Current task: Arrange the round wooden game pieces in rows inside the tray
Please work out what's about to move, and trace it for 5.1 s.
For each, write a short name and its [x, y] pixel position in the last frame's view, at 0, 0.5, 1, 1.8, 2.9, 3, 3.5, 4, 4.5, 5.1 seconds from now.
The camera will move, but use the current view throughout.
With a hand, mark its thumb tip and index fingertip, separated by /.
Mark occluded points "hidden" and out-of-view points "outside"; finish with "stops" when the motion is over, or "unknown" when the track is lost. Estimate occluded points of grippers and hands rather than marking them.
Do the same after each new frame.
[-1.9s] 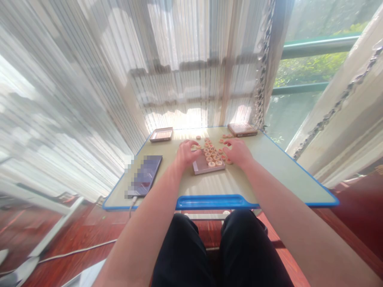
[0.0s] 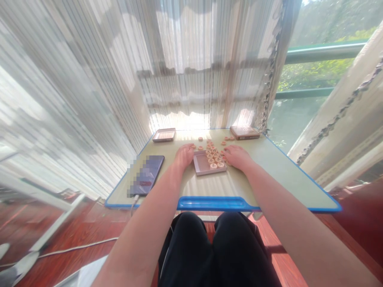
left hand: [191, 148]/[195, 146] [197, 146]/[198, 145] [192, 150]/[196, 146] [194, 145]/[197, 145] [194, 148]/[195, 145] [194, 152]/[196, 148] [193, 153]/[198, 153] [193, 152]/[199, 153] [187, 150]/[193, 146] [190, 148]/[198, 148]
right hand: [224, 151]/[224, 149] [231, 150]/[227, 149] [229, 154]/[227, 151] [220, 143]/[220, 139] [231, 149]/[223, 147] [231, 148]/[227, 146] [227, 145]/[227, 146] [225, 147]/[222, 146] stops

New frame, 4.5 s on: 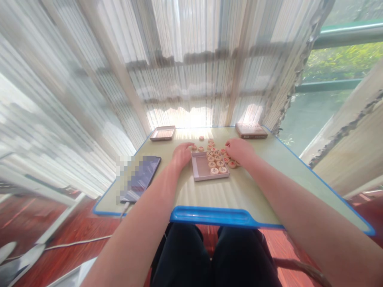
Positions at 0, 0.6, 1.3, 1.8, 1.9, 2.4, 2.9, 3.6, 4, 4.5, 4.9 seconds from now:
shallow pinkish tray holding game pieces: [210, 167] [210, 167] [210, 167] [210, 167] [210, 167] [210, 167] [210, 167] [219, 171] [221, 173] stops
round wooden piece with red character: hidden hidden hidden hidden [223, 150] [224, 149] [211, 151] [209, 154] [207, 161] stops
left hand: [187, 150]/[194, 146] [190, 148]/[198, 148] [189, 149]/[196, 148] [190, 149]/[197, 149] [190, 149]/[197, 149] [192, 151]/[196, 154] [194, 153]/[192, 158] [200, 156]/[203, 159] [200, 159]/[206, 161] [200, 154]/[200, 160] [200, 152]/[198, 159]
right hand: [228, 147]/[226, 147] [227, 149]/[226, 148] [225, 150]/[219, 150] [223, 153]/[219, 151] [222, 152]/[220, 150] [222, 152]/[222, 150] [210, 153]/[209, 151] [209, 156]/[208, 157] [206, 165]/[206, 166] [209, 163]/[207, 165] [208, 162]/[205, 166]

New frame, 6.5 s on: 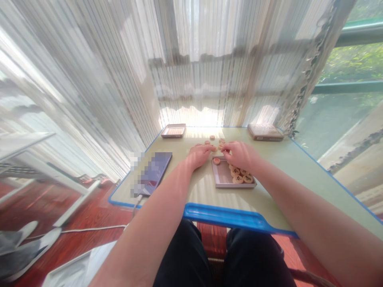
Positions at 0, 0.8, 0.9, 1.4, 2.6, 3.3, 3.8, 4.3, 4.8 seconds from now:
round wooden piece with red character: [212, 138] [212, 138] [210, 137] [214, 137] [217, 167] stops
round wooden game piece: [214, 149] [209, 147] [209, 147] [208, 148] [206, 149] [206, 149] [207, 149] [216, 148] [220, 146]
left hand: [209, 150]/[216, 149] [204, 150]/[212, 148] [205, 150]/[212, 148] [204, 150]/[212, 148] [203, 151]/[209, 149] [205, 151]/[210, 150] [209, 150]/[210, 149] [220, 151]/[216, 144] [222, 148]/[220, 146]
right hand: [226, 151]/[222, 154] [220, 140]/[215, 137] [216, 140]/[213, 137] [216, 138]/[214, 136] [218, 169]/[219, 173] [219, 166]/[216, 168] [222, 160]/[220, 160] [223, 154]/[221, 148] [224, 150]/[221, 149]

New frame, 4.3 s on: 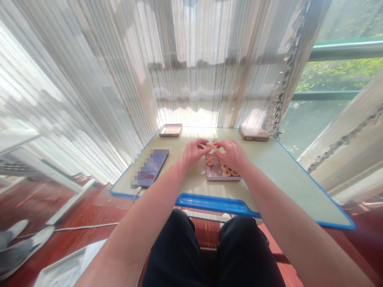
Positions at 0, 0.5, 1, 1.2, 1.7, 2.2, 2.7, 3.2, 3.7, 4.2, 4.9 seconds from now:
round wooden game piece: [209, 147] [212, 145] [213, 147] [213, 147] [214, 147] [215, 150] [215, 151] [210, 154] stops
left hand: [212, 149]/[209, 143] [213, 146]/[213, 144] [213, 148]/[212, 146] [213, 150]/[212, 146] [208, 149]/[208, 146] [210, 157]/[210, 154] [208, 156]/[210, 154] [204, 152]/[208, 154] stops
right hand: [215, 152]/[213, 147] [216, 148]/[213, 147] [214, 149]/[212, 149] [215, 150]/[212, 150] [216, 150]/[214, 149] [217, 152]/[215, 151] [216, 153]/[214, 153] [210, 157]/[209, 155] stops

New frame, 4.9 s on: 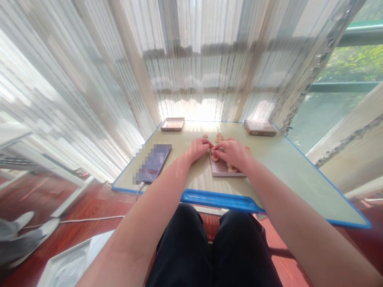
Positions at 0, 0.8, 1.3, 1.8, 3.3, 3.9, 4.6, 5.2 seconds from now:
round wooden game piece: hidden [249, 167] [249, 167] [249, 167] [242, 143] [245, 141] [243, 141] hidden
left hand: [208, 147]/[213, 148] [207, 137]/[209, 138] [208, 138]/[208, 140] [208, 139]/[209, 141] [208, 139]/[209, 141] [207, 140]/[208, 141] [206, 142]/[207, 141] [198, 139]/[202, 132]
right hand: [216, 150]/[214, 150] [243, 148]/[243, 146] [244, 151]/[242, 148] [250, 169]/[248, 166] [243, 143]/[242, 143] [247, 146]/[243, 142] [246, 146]/[241, 140] [247, 146]/[240, 138]

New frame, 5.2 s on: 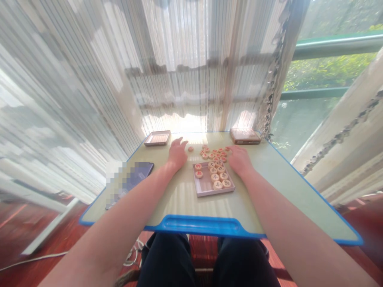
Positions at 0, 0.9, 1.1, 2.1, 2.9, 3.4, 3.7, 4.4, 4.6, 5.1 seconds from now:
round wooden piece with red character: hidden hidden hidden hidden [224, 154] [225, 154] [222, 149] [213, 150] [203, 166] [204, 169]
left hand: [183, 152]/[187, 144] [188, 153]/[193, 149] [188, 154]/[193, 149] [187, 154]/[190, 141] [188, 155]/[189, 142] [188, 155]/[189, 143] stops
right hand: [233, 156]/[226, 148] [227, 154]/[221, 151] [229, 151]/[223, 150] [222, 154]/[221, 156] [224, 153]/[223, 151] [223, 156]/[223, 155] [223, 146]/[219, 140] [212, 156]/[213, 150] [202, 170]/[206, 167] [198, 178]/[204, 174]

